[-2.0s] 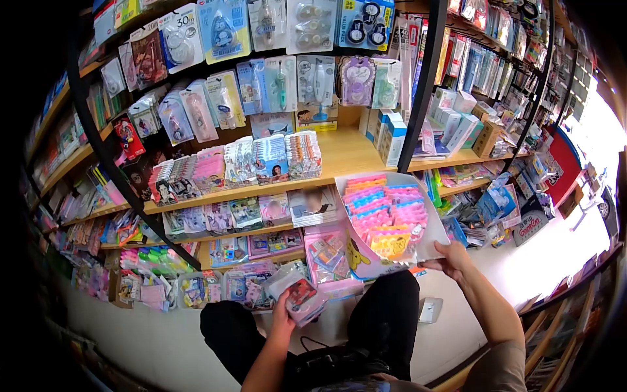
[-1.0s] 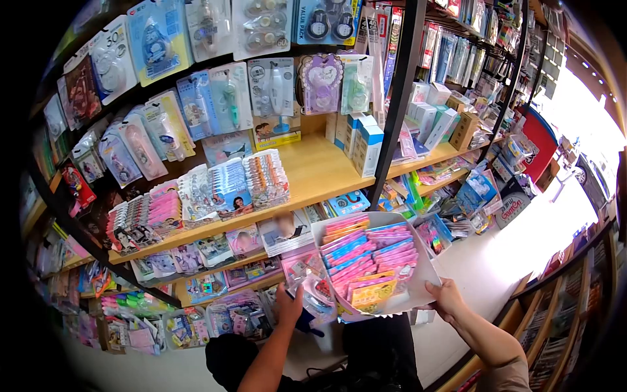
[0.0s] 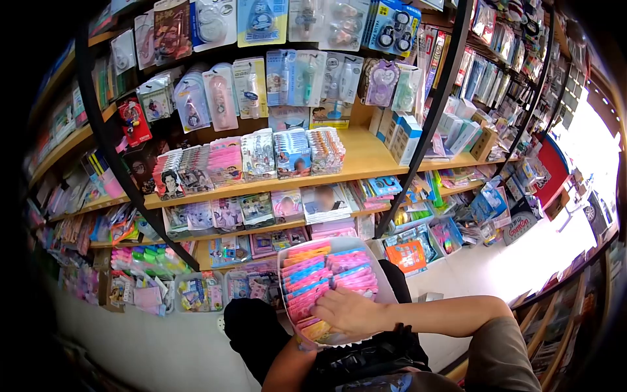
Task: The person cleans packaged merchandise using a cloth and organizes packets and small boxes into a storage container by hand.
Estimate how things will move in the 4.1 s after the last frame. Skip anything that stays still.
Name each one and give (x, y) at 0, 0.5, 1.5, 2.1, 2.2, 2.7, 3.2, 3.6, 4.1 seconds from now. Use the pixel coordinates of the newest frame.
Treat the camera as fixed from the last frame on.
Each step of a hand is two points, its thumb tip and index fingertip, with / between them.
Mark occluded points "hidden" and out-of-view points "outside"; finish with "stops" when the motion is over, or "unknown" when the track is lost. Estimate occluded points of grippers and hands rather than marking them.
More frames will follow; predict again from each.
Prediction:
bunch of yellow and pink packets: (315, 327) (293, 320) (285, 332) (283, 312) (288, 311) (267, 336) (265, 358) (259, 366) (272, 366)
right hand: (334, 325)/(321, 309) (327, 321)/(317, 290) (304, 341)/(288, 317) (301, 330)/(292, 315) (312, 329)/(300, 315) (297, 342)/(276, 328) (304, 350)/(280, 342) (290, 369)/(269, 352) (293, 367)/(264, 334)

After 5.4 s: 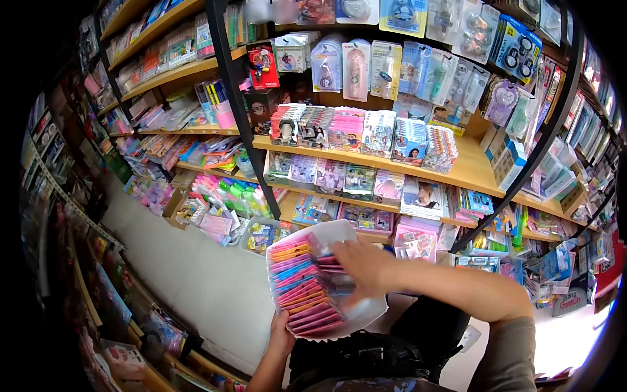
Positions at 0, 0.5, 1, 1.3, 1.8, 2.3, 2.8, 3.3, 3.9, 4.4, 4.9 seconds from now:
pink cartoon display box: (324, 281) (329, 282) (328, 284) (332, 288) (331, 289) (331, 287) (335, 281) (337, 280) (351, 267) (343, 269) (345, 275)
pair of small blue-and-white boxes: (509, 165) (509, 165) (509, 165) (509, 165) (509, 165) (509, 165) (509, 165) (509, 165) (506, 168) (503, 172) (493, 177)
bunch of blue and pink packets: (335, 269) (337, 254) (336, 256) (339, 257) (345, 256) (355, 242) stops
left hand: (284, 310)/(293, 296) (290, 317)/(296, 297) (288, 317)/(294, 297) (290, 315)/(297, 296) (284, 314)/(296, 297) (281, 308)/(298, 296) (283, 295)/(304, 287) (287, 291)/(305, 282) (297, 285)/(312, 283) (291, 290)/(301, 288) (295, 286)/(314, 278)
right hand: (339, 282)/(334, 241) (356, 248)/(347, 241) (340, 247)/(332, 235) (356, 249)/(343, 235) (356, 245)/(343, 229) (362, 280)/(353, 266) (339, 289)/(332, 283) (386, 236)/(383, 231) (512, 150)/(520, 146) (510, 148)/(518, 144) (501, 161)/(509, 145)

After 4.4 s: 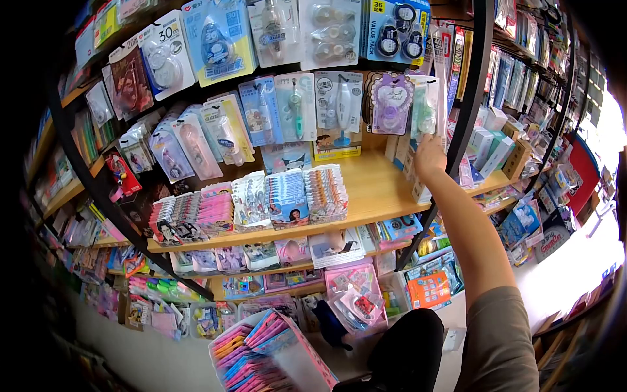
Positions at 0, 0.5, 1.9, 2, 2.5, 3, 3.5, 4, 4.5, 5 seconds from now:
pair of small blue-and-white boxes: (419, 181) (403, 204) (283, 347) stops
pair of small blue-and-white boxes: (402, 154) (402, 154) (402, 154) (402, 154) (408, 162) (398, 157) (384, 189) (293, 373) (302, 376) (297, 365)
left hand: outside/(239, 384) (228, 390)/(244, 376) (233, 391)/(245, 381) (233, 391)/(245, 382) (233, 376)/(246, 368) (229, 371)/(245, 363) (225, 385)/(243, 373) (230, 389)/(246, 374) (229, 390)/(245, 376) (231, 385)/(242, 377)
right hand: (419, 153)/(428, 143) (404, 189)/(411, 161) (349, 242)/(356, 212) (380, 196)/(395, 175) (402, 153)/(412, 140) (393, 143)/(395, 125) (388, 200)/(379, 179) (294, 390)/(264, 360) (303, 379)/(277, 353) (396, 173)/(403, 160)

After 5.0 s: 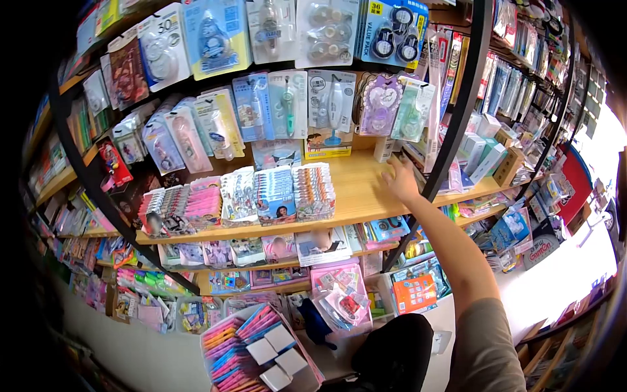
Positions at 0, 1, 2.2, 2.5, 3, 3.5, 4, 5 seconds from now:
pink cartoon display box: (260, 353) (253, 343) (260, 355) (261, 354) (299, 337) (399, 223) (389, 195) (387, 177)
small blue-and-white box: (384, 149) (364, 164) (299, 345) (304, 374) (424, 172) stops
left hand: (215, 379)/(226, 372) (209, 368)/(223, 361) (212, 378)/(229, 367) (212, 379)/(227, 366) (241, 362)/(258, 348) (356, 245)/(371, 235) (371, 175)/(384, 175) (381, 209)/(362, 187)
right hand: (385, 175)/(392, 161) (364, 171)/(364, 162) (306, 374)/(296, 353) (320, 388)/(304, 361) (363, 367)/(349, 342) (457, 262)/(453, 243) (431, 213)/(430, 208) (416, 203)/(419, 211)

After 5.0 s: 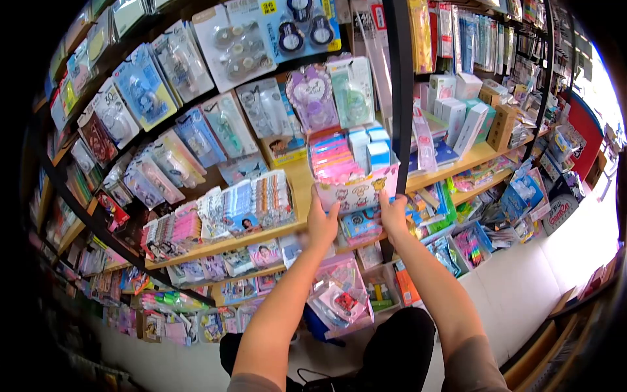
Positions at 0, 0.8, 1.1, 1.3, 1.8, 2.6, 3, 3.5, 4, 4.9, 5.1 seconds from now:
stack of clear packets with red print: (340, 301) (337, 304) (346, 302) (347, 300) (344, 304) (330, 307) (333, 309) (322, 306) (291, 194) (306, 195) (304, 188)
left hand: (338, 206)/(316, 187) (284, 340)/(280, 332) (279, 345)/(276, 335) (279, 345)/(276, 335) (281, 346)/(277, 336) (318, 317)/(313, 311) (320, 307)/(311, 307) (300, 305)/(310, 302) (282, 313)/(290, 310) (273, 318)/(282, 315) (270, 319)/(278, 316)
right hand: (381, 192)/(391, 198) (341, 314)/(353, 304) (345, 305)/(366, 301) (351, 305)/(358, 307) (348, 308)/(358, 301) (326, 310)/(334, 309) (329, 315)/(342, 304) (312, 320)/(327, 298) (291, 221)/(308, 190) (309, 203)/(322, 190) (310, 199)/(325, 192)

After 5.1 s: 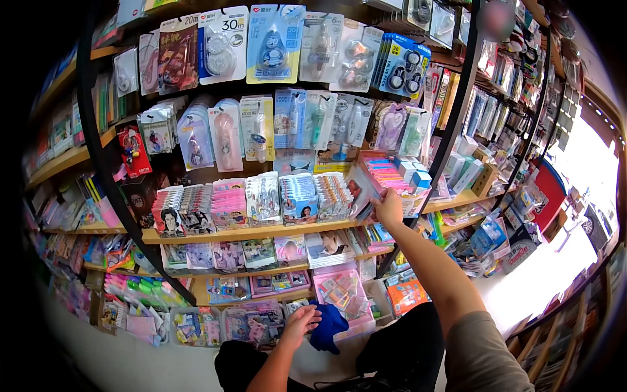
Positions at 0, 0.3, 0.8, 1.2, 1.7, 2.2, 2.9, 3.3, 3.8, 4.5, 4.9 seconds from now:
blue cloth: (328, 326) (328, 326) (328, 322) (334, 314) (333, 349) (339, 371) (341, 373) (336, 363) (334, 356) stops
left hand: (311, 310)/(316, 308) (305, 311)/(308, 311) (308, 353)/(298, 345) (307, 349)/(299, 341) (321, 360)/(314, 351) (343, 379)/(335, 376) (334, 376)/(332, 374) (327, 370)/(323, 367) (327, 367)/(323, 363) stops
right hand: (369, 201)/(381, 198) (372, 222)/(387, 214) (337, 340)/(338, 331) (330, 320)/(329, 326) (358, 328)/(351, 331) (332, 369)/(328, 364) (333, 353)/(329, 350) (355, 260)/(359, 255) (353, 230)/(354, 231) (322, 244)/(328, 228) (310, 246)/(318, 227)

